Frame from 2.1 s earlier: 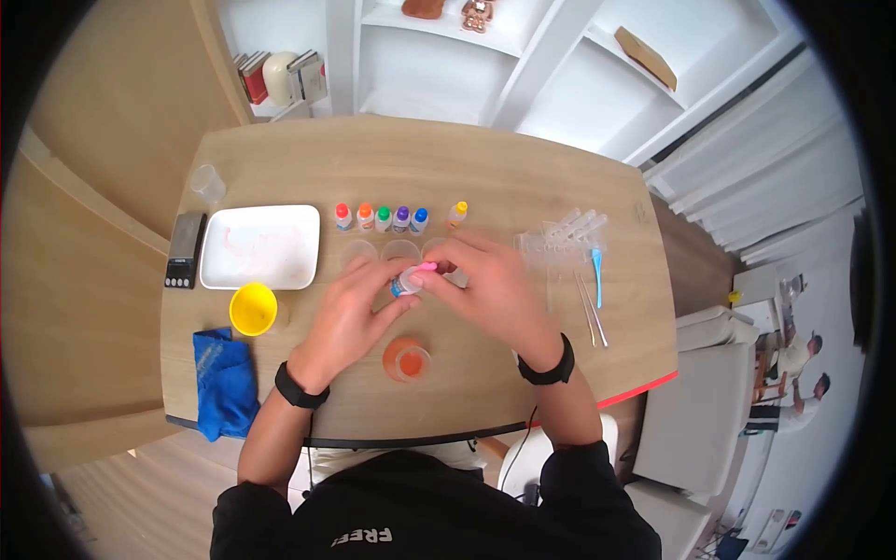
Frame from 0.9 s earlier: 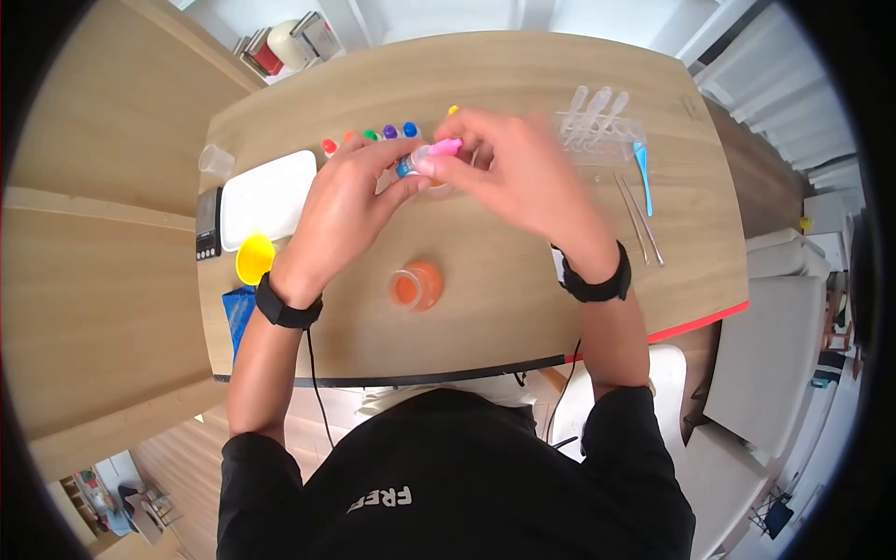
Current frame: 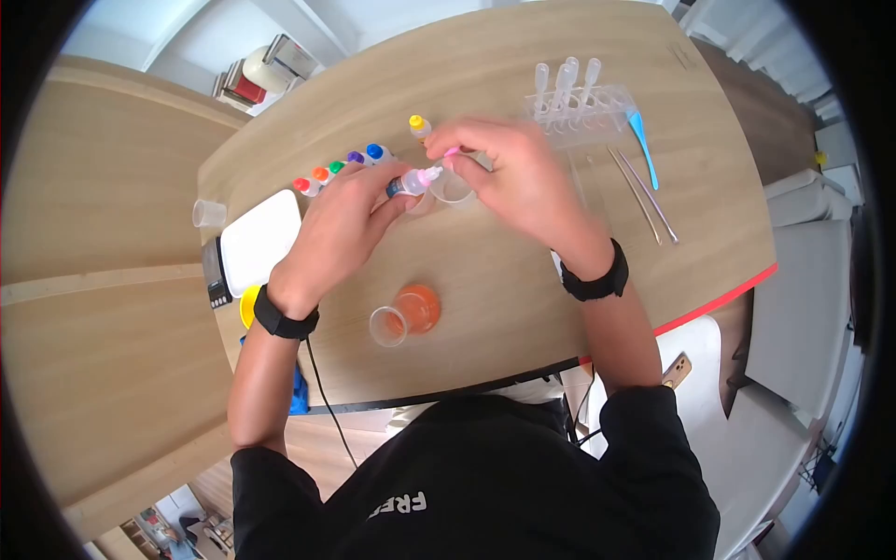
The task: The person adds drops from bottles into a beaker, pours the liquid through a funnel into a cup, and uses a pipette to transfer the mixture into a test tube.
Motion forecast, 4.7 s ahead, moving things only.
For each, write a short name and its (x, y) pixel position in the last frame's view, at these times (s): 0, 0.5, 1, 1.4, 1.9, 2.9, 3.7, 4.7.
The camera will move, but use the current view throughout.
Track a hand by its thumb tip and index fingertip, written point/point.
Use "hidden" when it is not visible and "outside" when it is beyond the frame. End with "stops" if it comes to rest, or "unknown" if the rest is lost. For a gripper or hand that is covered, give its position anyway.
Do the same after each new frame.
dropper bottle with blue label: (410, 183) (423, 186) (427, 180) (433, 180) (431, 180) (386, 171) (382, 193) (362, 224)
pink bottle cap: (452, 151) (468, 131) (474, 126) (476, 124) (474, 125) (438, 157) (415, 178) (375, 213)
left hand: (408, 201)/(408, 177) (420, 199)/(421, 167) (432, 189)/(420, 169) (433, 189)/(423, 171) (433, 187)/(422, 174) (386, 190)/(384, 160) (373, 216)/(374, 185) (358, 248)/(357, 213)
right hand: (450, 158)/(437, 149) (464, 136)/(452, 125) (470, 135)/(470, 132) (472, 132)/(470, 131) (472, 131)/(469, 132) (437, 167)/(422, 148) (398, 169)/(420, 189) (353, 222)/(384, 214)

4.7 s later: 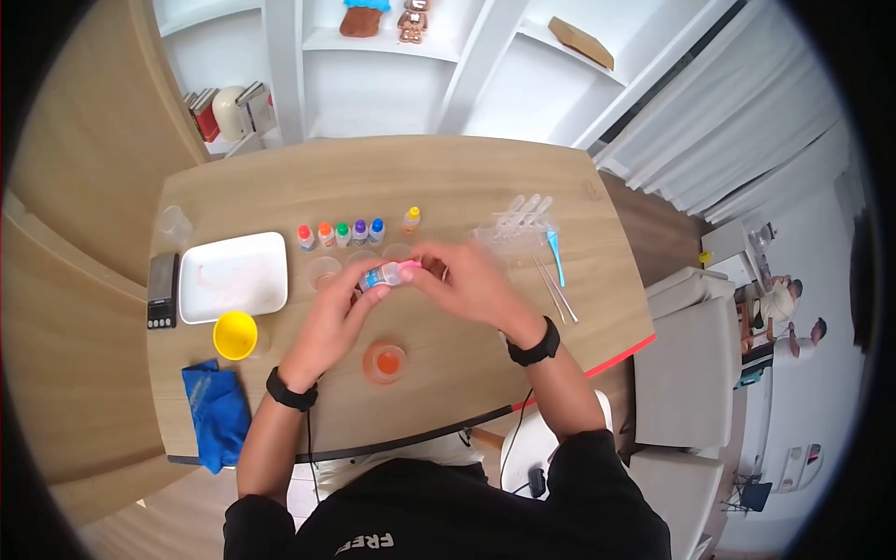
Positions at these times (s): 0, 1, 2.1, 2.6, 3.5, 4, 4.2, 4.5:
dropper bottle with blue label: (384, 276) (398, 218) (393, 230) stops
pink bottle cap: (409, 267) (405, 206) (394, 221) stops
dropper bottle with yellow label: (410, 223) hidden (426, 210) (405, 288) (439, 259) (449, 253) (452, 258) (444, 253)
yellow bottle cap: (414, 211) hidden (432, 199) hidden hidden (491, 246) (486, 251) (481, 250)
left hand: (385, 292)/(385, 266) (366, 315)/(355, 275) (370, 326)/(362, 287) (412, 304)/(409, 271) (451, 271)/(449, 252) (466, 264)/(462, 248) (468, 269)/(467, 249) (455, 265)/(457, 244)
right hand: (401, 268)/(414, 270) (407, 210)/(409, 206) (425, 202)/(432, 200) (416, 270)/(425, 270) (470, 261)/(471, 256) (483, 251)/(485, 237) (477, 248)/(478, 237) (479, 253)/(477, 241)

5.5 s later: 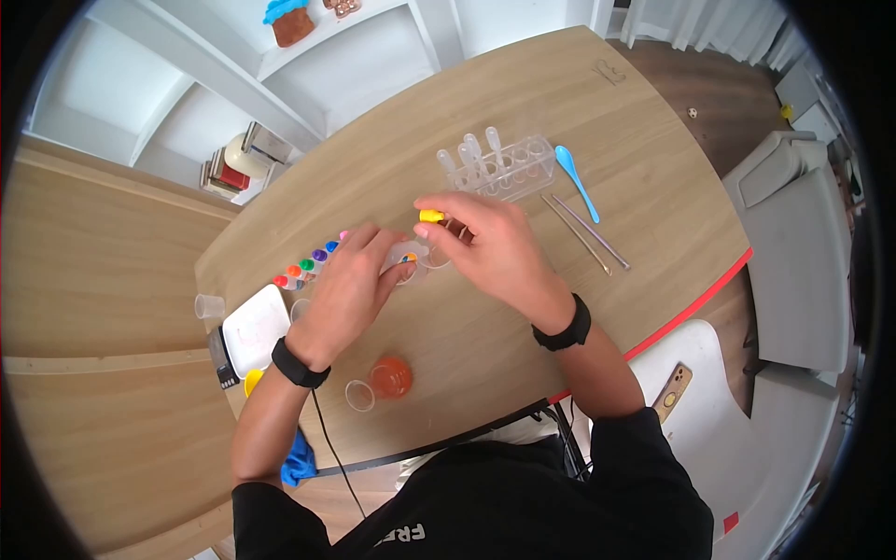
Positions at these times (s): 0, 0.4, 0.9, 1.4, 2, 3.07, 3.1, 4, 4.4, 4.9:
dropper bottle with yellow label: (406, 253) (413, 252) (411, 248) (373, 264) (359, 309) (312, 410) (310, 410) (302, 389) (302, 377) (290, 256)
yellow bottle cap: (431, 216) (432, 214) (434, 213) (413, 244) (380, 283) (336, 391) (333, 390) (322, 371) (324, 357) (308, 227)
left hand: (406, 268)/(406, 238) (401, 271)/(417, 241) (394, 268)/(407, 240) (370, 284)/(360, 258) (368, 330)/(360, 293) (332, 419)/(309, 392) (329, 418)/(306, 391) (321, 402)/(301, 373) (320, 387)/(300, 360) (330, 386)/(300, 351)
right hand: (420, 228)/(422, 204) (421, 227)/(423, 204) (423, 224)/(425, 203) (407, 260)/(396, 237) (368, 304)/(375, 286) (317, 411)/(333, 389) (312, 415)/(326, 392) (320, 399)/(306, 371) (327, 373)/(317, 356) (309, 239)/(309, 224)

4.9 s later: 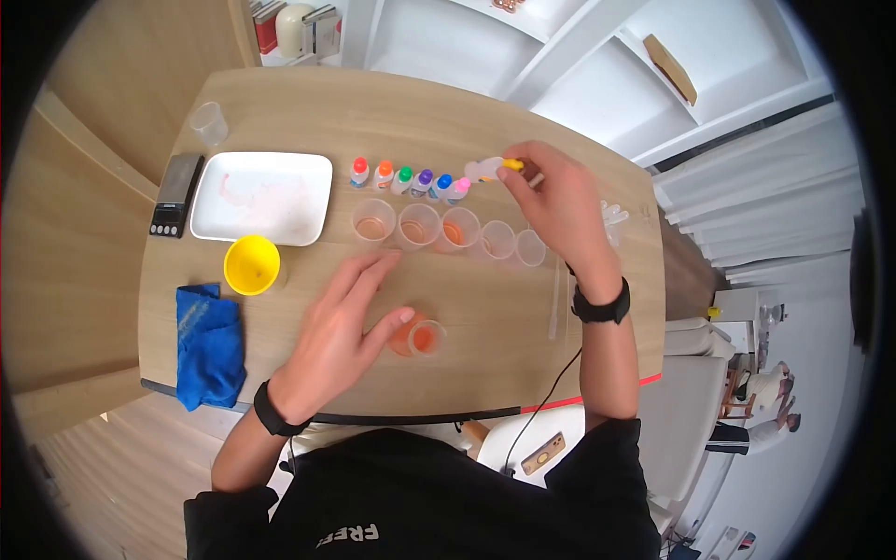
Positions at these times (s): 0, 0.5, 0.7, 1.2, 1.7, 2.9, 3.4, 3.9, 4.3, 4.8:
dropper bottle with yellow label: (483, 169) (430, 142) (464, 151) (478, 189) stops
yellow bottle cap: (512, 164) (451, 130) (480, 140) (491, 180) (486, 188) stops
small clear plastic cup: (528, 248) (528, 248) (528, 248) (528, 248) (528, 248) (540, 259) (539, 299) (484, 325) stops
yellow funnel with clear cup: (252, 265) (252, 265) (252, 265) (252, 265) (252, 265) (252, 265) (252, 265) (299, 335) (336, 378) (378, 389)
conical flask of orange liquid: (416, 336) (416, 336) (416, 336) (416, 336) (416, 336) (416, 336) (416, 336) (416, 336) (416, 336) (364, 319)
left hand: (402, 315)/(395, 257) (393, 323)/(382, 271) (391, 324)/(380, 277) (392, 333)/(383, 283) (427, 367)/(418, 290) (360, 358)/(354, 290) (278, 298)/(249, 218) (312, 361)/(309, 302) (346, 401)/(346, 344) (379, 412)/(385, 358)
right hand: (503, 171)/(509, 161) (443, 139)/(447, 127) (476, 147)/(479, 136) (490, 184)/(493, 176) (506, 197)/(510, 179) (527, 274)/(548, 230) (525, 318)/(545, 266) (478, 348)/(487, 297) (460, 363)/(465, 303) (373, 330)/(353, 297)

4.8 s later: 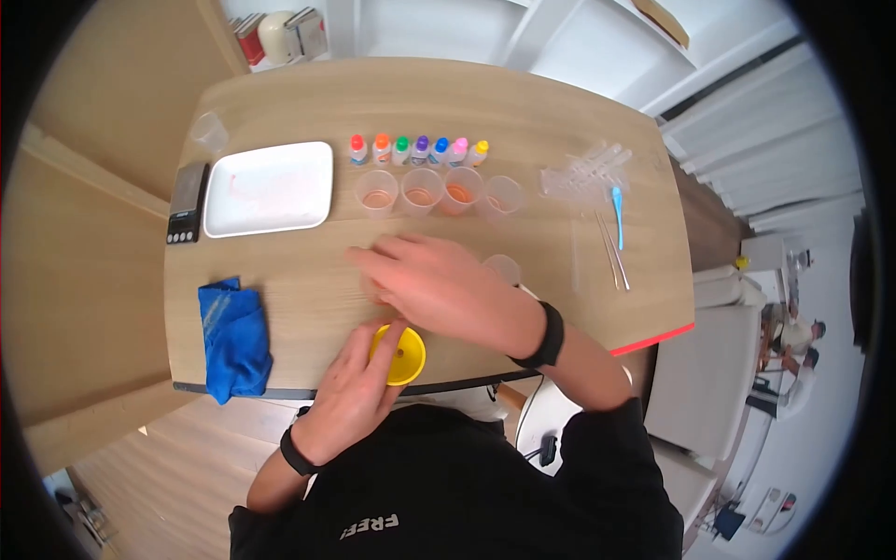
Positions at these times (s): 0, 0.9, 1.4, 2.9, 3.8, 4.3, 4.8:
small clear plastic cup: (501, 272) (501, 272) (504, 284) (489, 271) (529, 199) stops
small clear plastic cup: (500, 197) (500, 197) (500, 197) (500, 197) (500, 197) (495, 197) (492, 274)
yellow funnel with clear cup: (398, 354) (437, 305) stops
conical flask of orange liquid: (378, 287) (352, 275) stops
left hand: (403, 378)/(402, 321) (434, 334)/(431, 265) (455, 327)/(436, 259) (445, 323)/(436, 265) stops
right hand: (385, 294)/(361, 263) (502, 302)/(514, 241) (500, 306)/(499, 255) (501, 284)/(486, 235) (519, 223)/(522, 173) (495, 219)/(493, 163) (491, 295)/(477, 232)

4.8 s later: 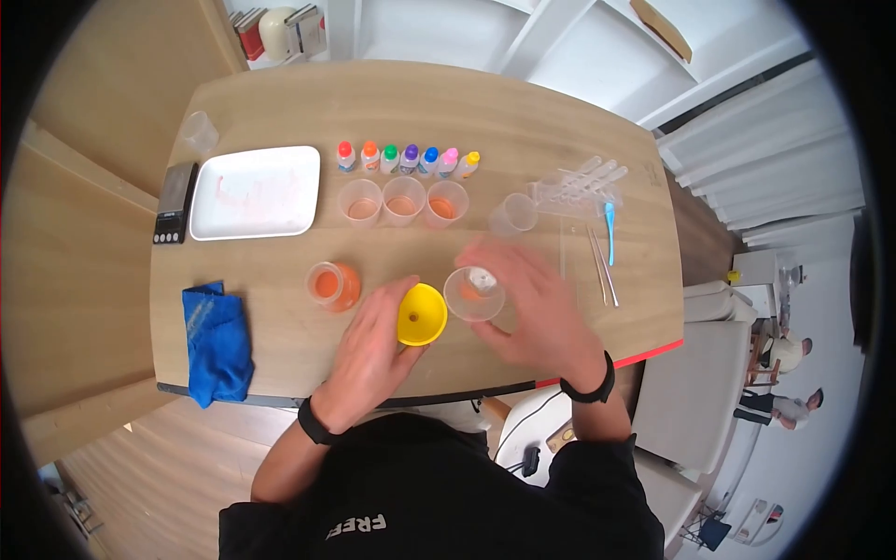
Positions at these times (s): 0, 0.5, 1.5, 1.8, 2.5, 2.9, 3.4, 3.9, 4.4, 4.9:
small clear plastic cup: (475, 293) (463, 283) (479, 220) (478, 214) stops
clear plastic cup: (360, 203) (360, 203) (360, 203) (360, 203) (359, 203) (413, 236) (447, 288) (444, 290) (371, 219) (342, 207)
right hand: (473, 314)/(460, 251) (448, 330)/(399, 302) (481, 242)/(467, 183) (474, 229)/(470, 180) (370, 231)/(352, 187) (418, 263)/(386, 202) (444, 327)/(394, 320) (441, 341)/(394, 341) (396, 246)/(357, 182) (361, 226)/(334, 179)

